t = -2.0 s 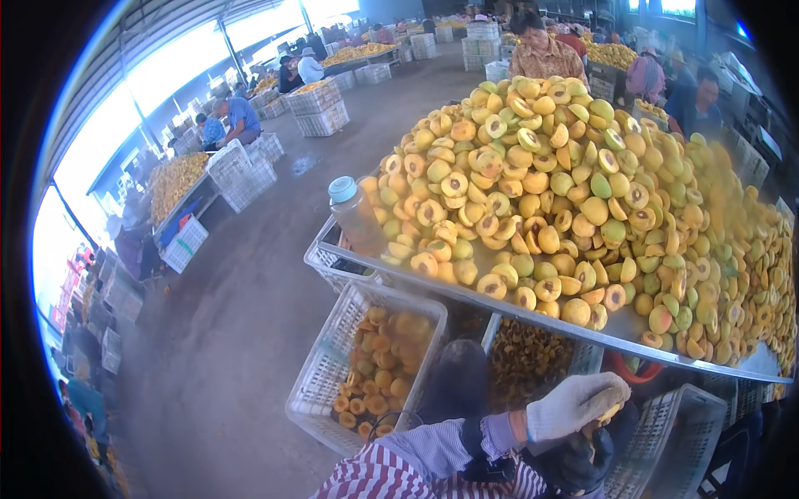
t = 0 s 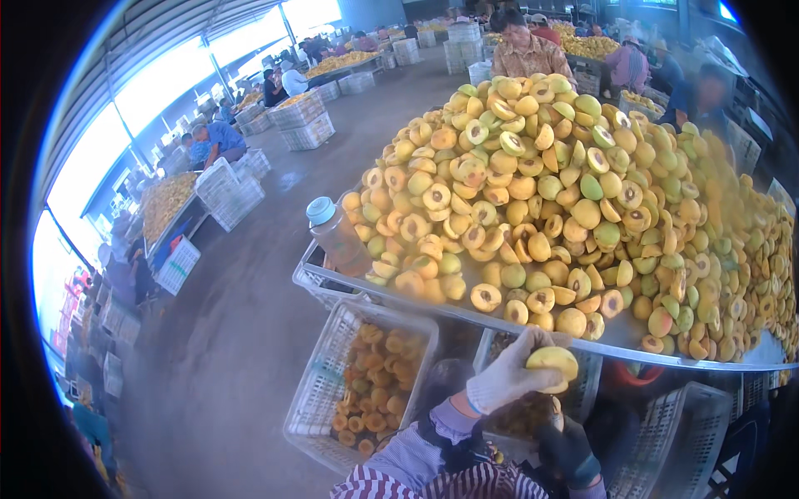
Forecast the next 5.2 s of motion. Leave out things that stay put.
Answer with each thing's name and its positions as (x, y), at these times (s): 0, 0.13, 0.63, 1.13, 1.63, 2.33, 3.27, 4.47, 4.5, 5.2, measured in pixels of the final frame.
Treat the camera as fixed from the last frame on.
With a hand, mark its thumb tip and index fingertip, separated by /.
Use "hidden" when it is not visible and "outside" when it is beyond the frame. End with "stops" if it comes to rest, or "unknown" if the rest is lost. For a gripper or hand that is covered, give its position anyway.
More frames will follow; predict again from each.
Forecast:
wooden-handled loop pitting knife: (557, 418) (562, 420) (561, 431) (572, 435) (577, 434) (564, 438) hidden hidden hidden hidden
yellow peach half: (553, 368) (559, 375) (561, 396) (578, 406) (561, 408) (571, 415) (600, 417) (605, 422) (605, 431) (596, 418)
left hand: (553, 362)/(546, 341) (568, 383)/(557, 358) (554, 374)/(566, 367) (576, 393)/(584, 380) (568, 411)/(571, 386) (560, 392)/(573, 380) (604, 432)/(621, 400) (616, 436)/(625, 406) (615, 441)/(627, 411) (610, 421)/(614, 399)
right hand: (545, 424)/(538, 434) (549, 424)/(543, 427) (541, 445)/(544, 428) (553, 441)/(543, 440) (562, 441)/(556, 432) (549, 446)/(546, 439) (588, 447)/(565, 456) (597, 443)/(584, 477) (598, 442)/(584, 476) (589, 446)/(568, 474)

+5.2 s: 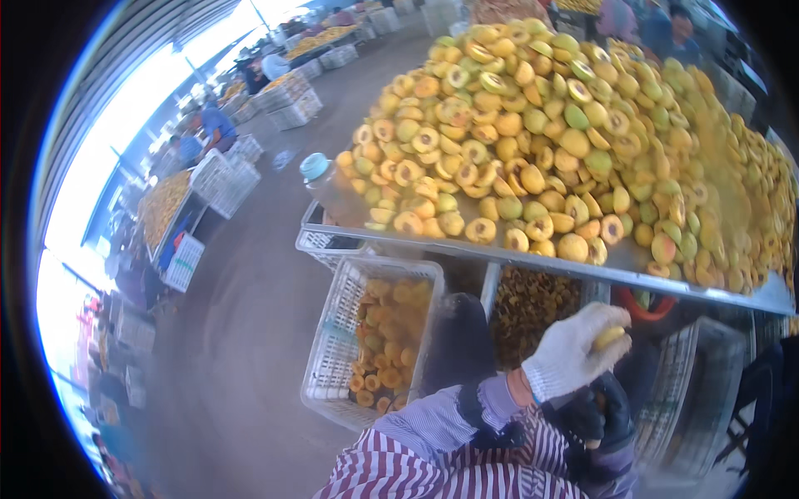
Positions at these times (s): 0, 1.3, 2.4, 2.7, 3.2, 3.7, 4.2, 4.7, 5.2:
wooden-handled loop pitting knife: hidden (581, 425) (596, 418) (601, 419) (601, 416) (596, 399) (575, 381) (562, 370) (559, 367)
yellow peach half: (607, 337) (606, 341) (610, 357) (615, 355) (622, 361) (616, 349) (563, 317) hidden hidden
peach pit with yellow flesh: hidden hidden hidden hidden hidden hidden (577, 354) (558, 344) hidden
left hand: (622, 340)/(623, 316) (601, 359)/(626, 342) (620, 364)/(629, 348) (626, 363)/(635, 337) (631, 367)/(640, 348) (613, 319)/(623, 321) (549, 286)/(563, 285) (476, 299)/(472, 268) (573, 346)/(576, 338)
right hand: (604, 371)/(586, 404) (569, 406)/(559, 394) (590, 387)/(588, 420) (597, 387)/(594, 419) (593, 393)/(591, 420) (590, 381)/(581, 416) (556, 390)/(537, 400) (544, 370)/(537, 390) (542, 372)/(539, 379)

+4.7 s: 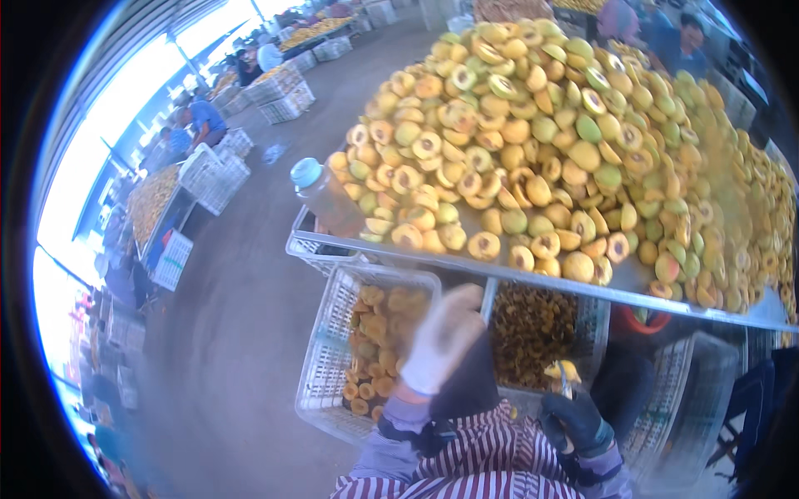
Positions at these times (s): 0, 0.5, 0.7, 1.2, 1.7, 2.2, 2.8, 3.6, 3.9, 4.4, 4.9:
wooden-handled loop pitting knife: (566, 397) (561, 390) (559, 388) (573, 383) (567, 375) (570, 362) (585, 386) (575, 415) (562, 401) (565, 372) (567, 371)
yellow peach half: (521, 258) (521, 258) (521, 258) (521, 258) (514, 257) (561, 322) (608, 350) (565, 346) (453, 306) hidden hidden
yellow peach half: (483, 246) (483, 246) (483, 246) (483, 246) (483, 246) (483, 246) (483, 246) (483, 246) (483, 246) (472, 234) (521, 275)
left hand: (479, 325)/(475, 292) (577, 374)/(580, 365) (585, 350)/(588, 333) (515, 279)/(508, 264) (520, 260)/(500, 242) (548, 296)/(562, 297) (600, 337)/(606, 333) (549, 308)/(559, 317) (505, 330)/(502, 299) (478, 236)/(464, 218) (527, 269)/(520, 262)
right hand: (547, 397)/(539, 415) (543, 394)/(540, 400) (547, 397)/(543, 403) (557, 389)/(556, 393) (553, 382)/(545, 376) (553, 378)/(555, 361) (570, 391)/(560, 396) (566, 423)/(545, 435) (555, 408)/(539, 423) (563, 380)/(557, 382) (554, 390)/(557, 373)

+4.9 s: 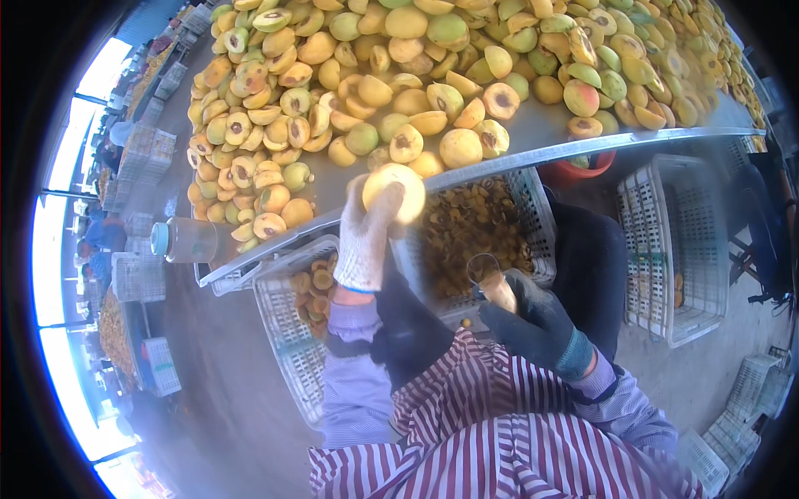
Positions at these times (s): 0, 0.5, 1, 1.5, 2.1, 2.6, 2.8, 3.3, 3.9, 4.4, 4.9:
wooden-handled loop pitting knife: (497, 288) (503, 302) (521, 317) (529, 325) (547, 362) (544, 361) (543, 364) (544, 360) (546, 365) (555, 332) (529, 334)
yellow peach half: (393, 195) (479, 271) (501, 294) (522, 282) (535, 297) (548, 301) (540, 296) (545, 308) (535, 293) (305, 275) hidden
peach pit with yellow flesh: hidden hidden hidden hidden hidden hidden hidden hidden (511, 329) (531, 288) (505, 288)
left hand: (390, 187)/(386, 180) (445, 247)/(470, 230) (485, 298)/(494, 257) (516, 269)/(522, 243) (547, 273)/(551, 259) (545, 272)/(549, 257) (549, 282)/(546, 254) (522, 287)/(543, 259) (485, 249)/(548, 250) (318, 261)/(300, 252) (421, 156)/(398, 129)
right hand: (490, 319)/(485, 295) (489, 326)/(485, 320) (516, 328)/(504, 360) (523, 316)/(501, 348) (540, 316)/(525, 373) (541, 323)/(526, 382) (538, 324)/(515, 376) (548, 323)/(527, 381) (548, 327)/(530, 376) (556, 307)/(535, 354) (524, 300)/(513, 352)

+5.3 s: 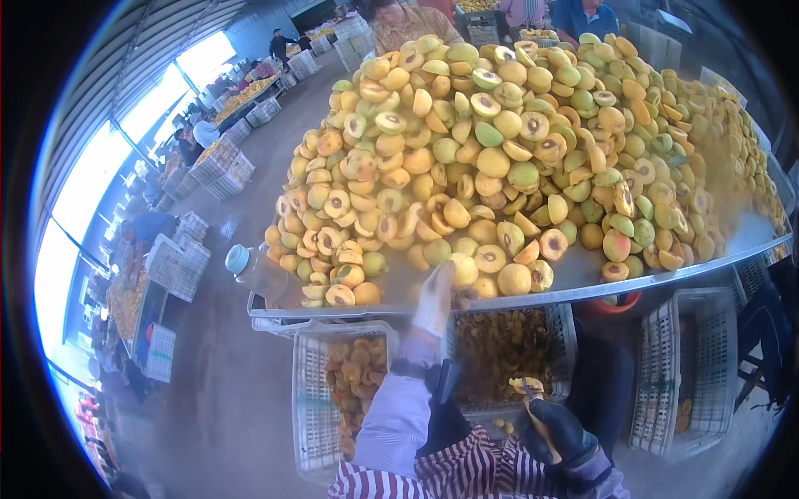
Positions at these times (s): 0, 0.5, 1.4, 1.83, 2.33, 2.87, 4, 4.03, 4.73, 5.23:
wooden-handled loop pitting knife: (537, 422) (533, 417) (536, 413) (536, 412) (540, 411) (541, 416) (552, 448) (552, 452) (566, 464) (558, 457)
yellow peach half: (459, 271) (469, 322) (558, 376) (514, 368) (545, 401) (565, 399) (577, 423) (577, 424) (590, 428) (605, 423)
left hand: (450, 264)/(463, 267) (454, 311)/(466, 289) (556, 370)/(549, 339) (510, 350)/(507, 327) (514, 367)/(532, 353) (534, 377)/(545, 365) (558, 392)/(558, 370) (556, 395)/(557, 373) (587, 429)/(594, 402) (571, 403)/(586, 397)
right hand: (537, 399)/(515, 426) (523, 412)/(513, 429) (517, 420)/(519, 411) (521, 428)/(519, 421) (522, 427)/(519, 416) (524, 422)/(519, 437) (542, 436)/(522, 452) (542, 434)/(523, 458) (565, 441)/(560, 477) (554, 434)/(551, 467)

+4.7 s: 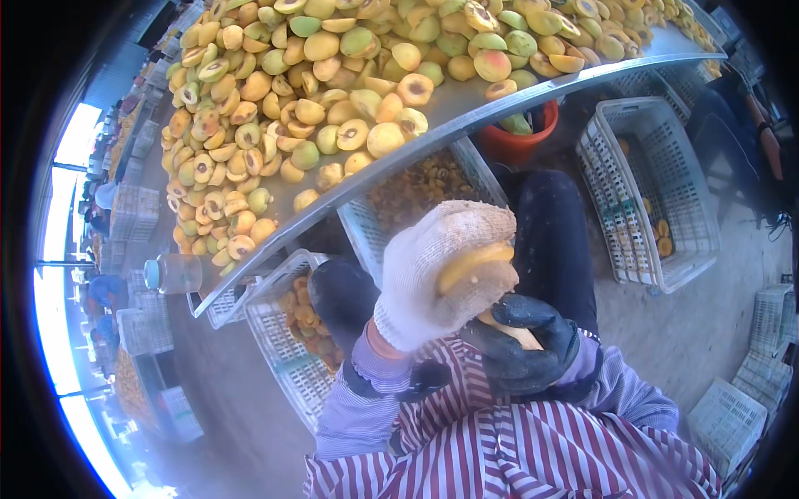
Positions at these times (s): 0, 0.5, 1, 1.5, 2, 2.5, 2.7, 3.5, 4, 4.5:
wooden-handled loop pitting knife: (509, 329) (500, 321) (473, 316) (479, 280) (472, 285) (465, 276) (472, 273) (459, 250) (477, 261) (515, 299)
yellow peach half: (474, 266) (484, 261) (454, 265) (354, 238) (331, 251) hidden hidden hidden hidden hidden
large yellow peach half: (385, 140) (385, 140) (385, 140) (385, 140) (385, 140) (386, 139) (395, 133) (413, 217) (441, 221) (464, 228)
peach pit with yellow flesh: hidden hidden hidden (462, 245) (449, 245) (439, 244) (448, 241) hidden hidden hidden
left hand: (509, 271)/(502, 232) (457, 240)/(495, 229) (402, 229)/(459, 222) (293, 231)/(347, 198) (299, 241)/(314, 220) (401, 145)/(370, 143) (410, 131)/(377, 127) (382, 198)/(402, 181) (424, 219)/(428, 186) (475, 226)/(469, 183)
right hand: (494, 297)/(507, 349) (482, 293)/(496, 337) (471, 299)/(483, 340) (479, 265)/(489, 312) (466, 269)/(480, 318) (449, 280)/(447, 307) (450, 276)/(451, 301) (440, 275)/(432, 268) (456, 285)/(448, 297) (487, 267)/(494, 318)

